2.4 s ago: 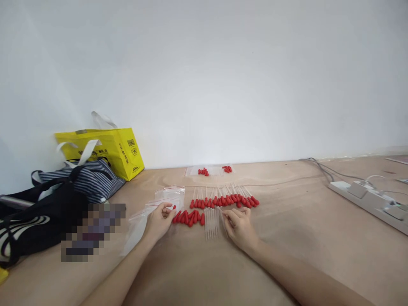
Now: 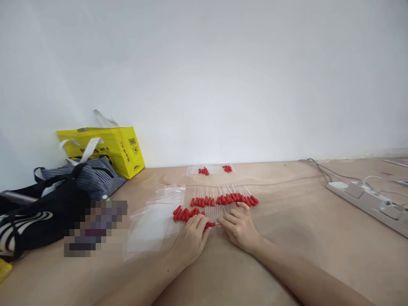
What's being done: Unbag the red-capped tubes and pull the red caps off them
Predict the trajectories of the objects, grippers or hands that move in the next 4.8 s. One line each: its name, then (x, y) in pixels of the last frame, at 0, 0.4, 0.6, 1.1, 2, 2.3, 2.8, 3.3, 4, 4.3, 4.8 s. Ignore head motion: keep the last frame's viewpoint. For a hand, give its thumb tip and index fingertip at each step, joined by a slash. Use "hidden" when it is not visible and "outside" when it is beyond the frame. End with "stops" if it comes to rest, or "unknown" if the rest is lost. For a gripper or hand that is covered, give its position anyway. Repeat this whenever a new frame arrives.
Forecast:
red rubber cap: (210, 224) (211, 231) (200, 224) (177, 202) hidden hidden hidden hidden hidden hidden hidden
clear glass tube: (221, 224) (221, 231) (228, 221) (227, 210) (222, 222) (222, 224) (223, 222) hidden hidden hidden hidden
red rubber cap: (193, 202) (193, 202) (193, 202) (193, 202) (193, 202) (191, 198) (188, 191) (204, 220) (211, 231) (211, 231) (172, 201)
clear glass tube: (194, 191) (194, 191) (194, 191) (194, 191) (194, 191) (195, 189) (196, 186) (217, 219) (221, 231) (220, 231) (232, 208)
left hand: (210, 227)/(212, 226) (210, 231)/(210, 239) (199, 227)/(202, 233) (177, 206)/(178, 199) (190, 200)/(186, 205) (194, 198)/(191, 198) (188, 194)/(188, 196) (201, 222)/(203, 225) (206, 231)/(210, 235) (205, 231)/(209, 236) (171, 206)/(176, 201)
right hand: (222, 223)/(216, 222) (224, 229)/(219, 232) (232, 222)/(226, 223) (232, 214)/(224, 211) (231, 213)/(229, 214) (226, 216)/(229, 216) (222, 217)/(227, 215) (224, 218)/(221, 209) (224, 230)/(218, 231) (224, 231)/(220, 233) (241, 218)/(230, 209)

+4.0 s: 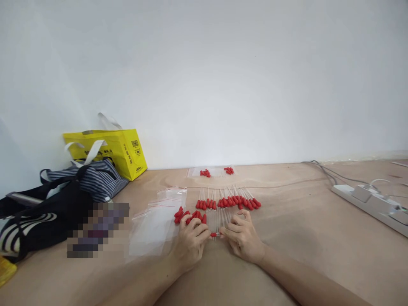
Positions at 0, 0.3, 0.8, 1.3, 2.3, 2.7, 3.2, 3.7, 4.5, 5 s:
red rubber cap: (213, 235) (212, 235) (173, 203) (182, 208) hidden hidden hidden hidden hidden hidden
clear glass tube: (222, 235) (222, 235) (234, 211) (232, 221) hidden hidden hidden hidden hidden hidden
red rubber cap: (198, 205) (198, 205) (198, 205) (198, 205) (201, 216) (202, 221) (213, 234) (213, 238) (182, 201) hidden
clear glass tube: hidden hidden hidden hidden (196, 186) (217, 218) (223, 234) (223, 238) (237, 213) (233, 222)
left hand: (208, 234)/(211, 238) (207, 235)/(210, 240) (173, 209)/(178, 203) (183, 209)/(180, 210) (194, 192)/(192, 194) (201, 222)/(201, 226) (214, 234)/(214, 236) (212, 236)/(212, 242) (186, 200)/(184, 197) (200, 198)/(195, 205)
right hand: (225, 234)/(220, 235) (225, 234)/(221, 236) (243, 222)/(232, 212) (236, 220)/(229, 218) (236, 220)/(229, 220) (230, 224)/(229, 209) (226, 233)/(221, 234) (228, 236)/(224, 240) (246, 222)/(235, 214) (237, 220)/(230, 218)

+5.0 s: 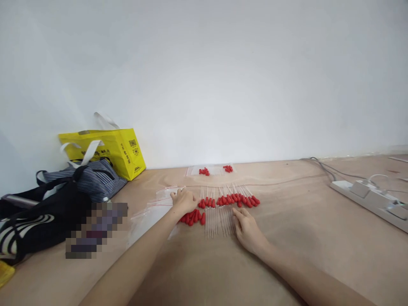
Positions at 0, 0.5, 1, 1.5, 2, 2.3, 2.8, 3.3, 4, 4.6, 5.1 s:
red rubber cap: (200, 203) (204, 213) (210, 228) (212, 233) (211, 237) (179, 209) (174, 211) hidden hidden hidden hidden
clear glass tube: hidden hidden (221, 227) (221, 233) (220, 236) (235, 209) (239, 218) (236, 220) hidden hidden hidden
red rubber cap: hidden (203, 204) (203, 204) (203, 204) (203, 204) (203, 204) (203, 204) (203, 204) (196, 207) (213, 236) (212, 239)
clear glass tube: hidden hidden hidden hidden hidden hidden hidden hidden (205, 202) (222, 236) (221, 239)
right hand: (237, 218)/(229, 216) (239, 213)/(234, 212) (225, 227)/(220, 218) (224, 231)/(218, 232) (225, 233)/(220, 235) (243, 216)/(233, 212) (248, 219)/(236, 210) (240, 215)/(235, 216) (237, 217)/(233, 205) (223, 236)/(220, 237) (225, 239)/(224, 242)

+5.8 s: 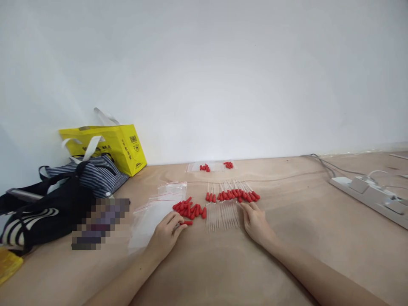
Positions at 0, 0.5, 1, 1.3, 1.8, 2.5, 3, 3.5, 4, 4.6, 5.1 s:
red rubber cap: (208, 197) (208, 197) (199, 200) (193, 202) (213, 229) (195, 218) (194, 194) hidden hidden hidden hidden
clear glass tube: hidden hidden hidden (207, 199) (223, 228) (236, 219) (242, 208) (238, 213) hidden hidden hidden
red rubber cap: hidden hidden (207, 197) (207, 197) (207, 197) (207, 197) (207, 197) (207, 196) (201, 191) (214, 227) (195, 221)
clear glass tube: hidden hidden (211, 188) (211, 188) (211, 188) (211, 188) (211, 188) (211, 186) (207, 183) (223, 226) (233, 217)
left hand: (184, 222)/(183, 226) (197, 201)/(196, 204) (204, 189)/(203, 193) (196, 202)/(197, 205) (214, 229)/(216, 228) (195, 216)/(200, 218) (198, 196)/(195, 196) (208, 194)/(204, 199) (200, 192)/(200, 195) (213, 227)/(214, 227) (196, 221)/(200, 225)
right hand: (247, 212)/(238, 205) (241, 208)/(236, 207) (241, 210)/(237, 208) (239, 211)/(236, 199) (225, 228)/(218, 227) (238, 221)/(233, 222) (249, 212)/(240, 207) (242, 211)/(236, 211) (244, 208)/(237, 205) (226, 226)/(219, 226) (236, 220)/(230, 221)

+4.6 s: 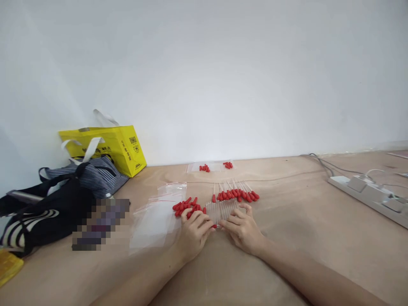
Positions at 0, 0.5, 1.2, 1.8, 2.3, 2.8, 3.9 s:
red rubber cap: (214, 226) (195, 220) (191, 195) hidden hidden hidden hidden
clear glass tube: (222, 225) (233, 216) (242, 205) (240, 211) hidden hidden hidden
red rubber cap: (214, 199) (214, 199) (214, 199) (214, 199) (212, 211) (211, 226) (177, 228)
clear glass tube: (214, 189) (214, 189) (214, 189) (214, 189) (212, 179) (220, 226) (245, 210)
left hand: (213, 226)/(214, 227) (196, 221)/(200, 225) (191, 197)/(190, 195) (211, 193)/(206, 197) (212, 188)/(209, 190) (212, 223)/(213, 226) (175, 229)/(182, 226)
right hand: (226, 225)/(219, 226) (236, 219)/(230, 221) (249, 211)/(241, 205) (241, 210)/(236, 206) (242, 210)/(237, 206) (221, 226)/(216, 223) (248, 214)/(242, 214)

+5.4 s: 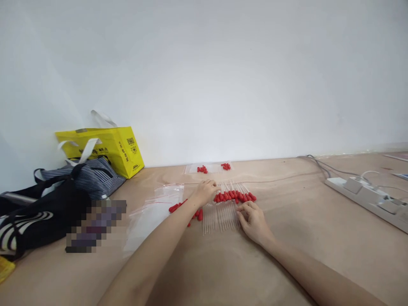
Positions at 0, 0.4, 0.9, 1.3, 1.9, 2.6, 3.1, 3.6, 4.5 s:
red rubber cap: hidden hidden (219, 224) (232, 226) (222, 234) (244, 211) (244, 210) (245, 206) (243, 207)
clear glass tube: hidden hidden (209, 225) (215, 227) (213, 234) (207, 209) (212, 207) hidden hidden
left hand: (212, 191)/(220, 192) (216, 190)/(220, 193) (212, 224)/(212, 226) (204, 225)/(205, 231) (213, 232)/(213, 236) (203, 213)/(208, 215) (212, 208)/(212, 203) (230, 200)/(228, 193) (219, 233)/(218, 237)
right hand: (240, 212)/(237, 214) (240, 212)/(237, 213) (224, 230)/(221, 217) (230, 226)/(227, 226) (223, 235)/(221, 234) (244, 212)/(240, 212) (246, 212)/(242, 211) (248, 210)/(243, 210) (223, 221)/(222, 224)

